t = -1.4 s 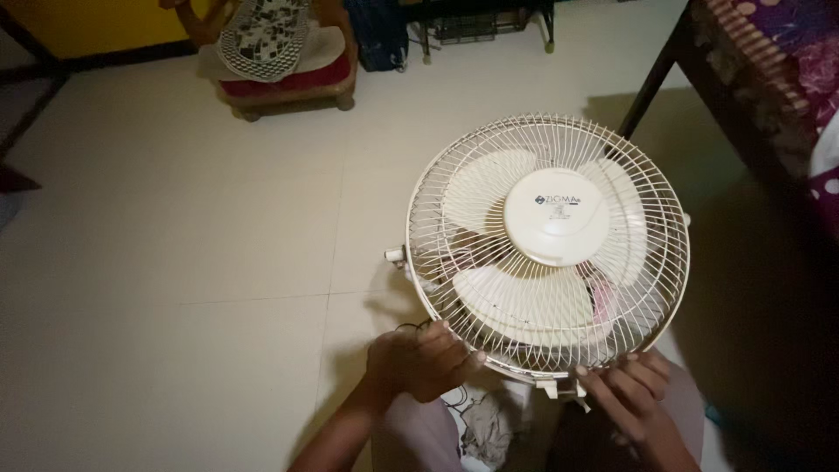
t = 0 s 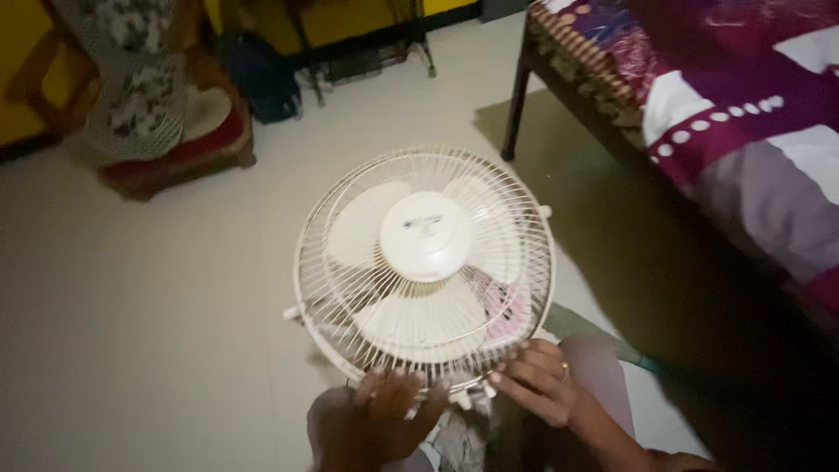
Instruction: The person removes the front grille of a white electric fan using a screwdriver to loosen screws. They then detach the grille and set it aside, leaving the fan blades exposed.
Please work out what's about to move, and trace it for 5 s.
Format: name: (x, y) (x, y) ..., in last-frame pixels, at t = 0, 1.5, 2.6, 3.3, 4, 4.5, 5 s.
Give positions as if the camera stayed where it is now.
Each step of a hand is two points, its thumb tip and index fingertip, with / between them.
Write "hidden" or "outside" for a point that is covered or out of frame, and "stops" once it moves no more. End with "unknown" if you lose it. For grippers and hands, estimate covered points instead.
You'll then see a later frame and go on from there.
white electric fan: (423, 269) (444, 287) (435, 291) (433, 283) (439, 275) (423, 276) (426, 275)
left hand: (436, 394)/(416, 364) (500, 316)/(509, 257) (517, 318)/(521, 255) (424, 141)/(401, 154) (297, 194)/(291, 197) (338, 335)/(356, 351) (349, 341)/(352, 363)
right hand: (498, 380)/(490, 372) (518, 374)/(516, 367) (550, 260)/(542, 238) (551, 248)/(536, 229) (535, 268)/(554, 230) (510, 287)/(531, 259) (437, 380)/(443, 367)

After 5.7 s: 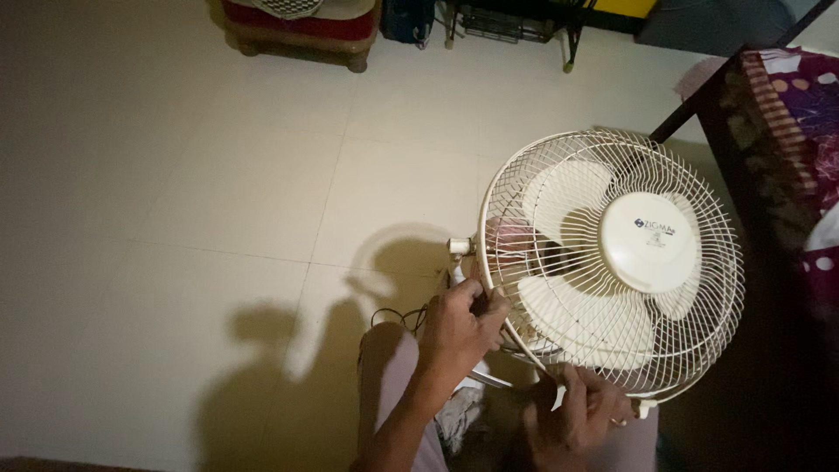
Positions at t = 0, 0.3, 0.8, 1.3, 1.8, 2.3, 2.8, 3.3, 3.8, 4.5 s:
white electric fan: (610, 266) (605, 260) (601, 259) (593, 261) (601, 260) (597, 261) (595, 263) (595, 264) (602, 264) (606, 266)
left hand: (502, 303)/(495, 315) (500, 321)/(496, 302) (552, 310)/(569, 252) (518, 315)/(602, 258) (487, 258)/(489, 246) (503, 321)/(497, 304) (503, 322)/(490, 285) (525, 350)/(491, 283) (529, 344)/(490, 281) (521, 342)/(471, 286)
right hand: (537, 395)/(566, 356) (545, 375)/(566, 360) (550, 372)/(560, 354) (554, 365)/(563, 351) (556, 363)/(566, 347) (557, 358)/(567, 355) (563, 367)/(577, 365) (560, 382)/(568, 354) (562, 377)/(573, 363) (549, 378)/(546, 371)

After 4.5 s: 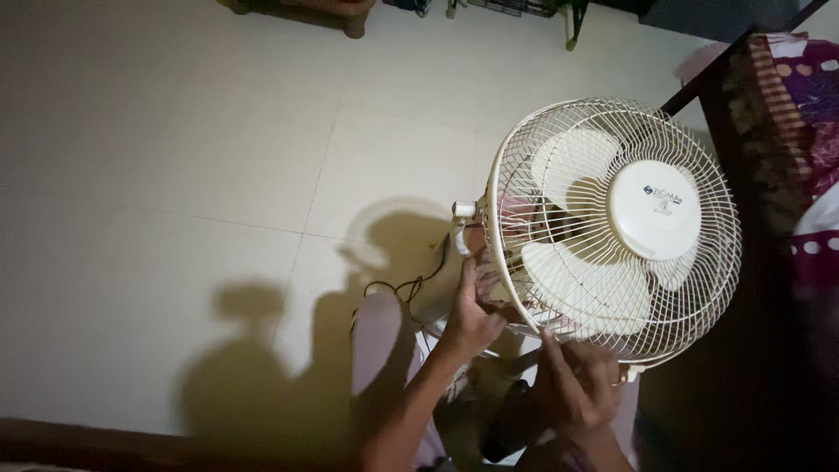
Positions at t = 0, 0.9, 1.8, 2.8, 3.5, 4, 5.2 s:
white electric fan: (611, 235) (600, 230) (601, 242) (601, 209) (606, 218) (610, 209) (594, 210)
left hand: (518, 307)/(471, 252) (490, 280)/(481, 258) (505, 246)/(493, 246) (508, 259)/(491, 238) (546, 330)/(559, 298) (551, 316)/(567, 310) (541, 315)/(558, 314)
right hand: (546, 341)/(545, 333) (549, 362)/(538, 324) (488, 180)/(484, 180) (504, 129)/(495, 114) (620, 352)/(645, 330) (624, 340)/(632, 330) (607, 345)/(614, 338)

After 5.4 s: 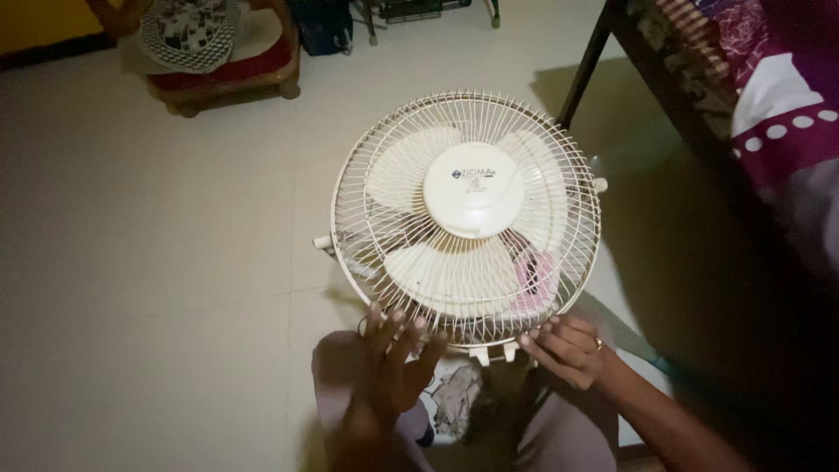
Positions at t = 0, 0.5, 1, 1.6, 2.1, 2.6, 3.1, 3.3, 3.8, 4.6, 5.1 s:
white electric fan: (465, 220) (452, 225) (454, 241) (438, 248) (446, 250) (449, 243) (473, 243) (475, 243) (464, 217) (462, 206) (470, 202)
black-handled screwdriver: (531, 269) (531, 269) (531, 269) (531, 269) (531, 269) (531, 269) (531, 269) (531, 269) (531, 269) (531, 269) (546, 299)
left hand: (443, 346)/(446, 336) (435, 350)/(433, 338) (376, 347)/(371, 324) (412, 95)/(408, 128) (401, 109)/(410, 132) (395, 123)/(404, 134) (394, 123)/(402, 139) (360, 129)/(370, 137) (317, 181)/(341, 180) (351, 129)/(364, 132) (343, 118)/(360, 117)
right hand: (526, 342)/(521, 344) (583, 292)/(587, 270) (594, 238)/(588, 224) (559, 156)/(540, 160) (561, 157)/(540, 167) (558, 150)/(533, 157) (548, 108)/(520, 124) (585, 120)/(559, 128) (602, 174)/(574, 180) (596, 235)/(572, 223) (552, 282)/(554, 280)

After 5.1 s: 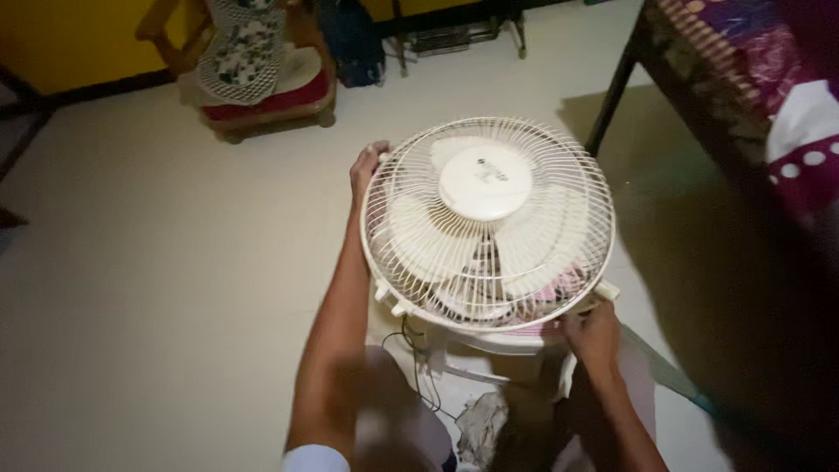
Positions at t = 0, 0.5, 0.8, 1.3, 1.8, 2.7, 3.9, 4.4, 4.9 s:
white electric fan: (488, 227) (483, 230) (477, 235) (481, 225) (475, 236) (475, 237) (467, 240) (458, 229) (454, 217)
black-handled screwdriver: (564, 321) (570, 317) (671, 225) (602, 172) (596, 188) (645, 264) (415, 325) (424, 309) (424, 292)
left hand: (370, 150)/(386, 149) (389, 299)/(355, 266) (399, 294)/(380, 242) (391, 291)/(389, 228) (375, 273)/(380, 215) (373, 279)/(333, 232) (358, 274)/(345, 253) (364, 273)/(350, 246) (386, 254)/(362, 232)
right hand: (569, 305)/(572, 303) (563, 316)/(576, 317) (682, 234)/(654, 231) (614, 189)/(588, 191) (607, 200)/(573, 191) (657, 267)/(644, 261) (421, 347)/(428, 325) (433, 345)/(448, 307) (456, 314)/(464, 302)

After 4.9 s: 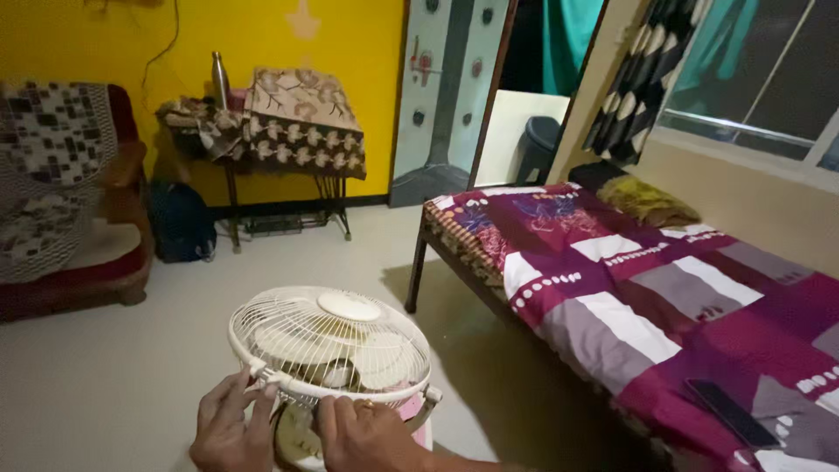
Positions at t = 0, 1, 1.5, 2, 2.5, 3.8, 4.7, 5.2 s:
right hand: (340, 425)/(347, 410) (321, 424)/(338, 415) (329, 402)/(336, 434) (322, 423)/(337, 391) (310, 423)/(318, 405) (325, 400)/(331, 425) (324, 407)/(337, 423) (319, 427)/(332, 405)

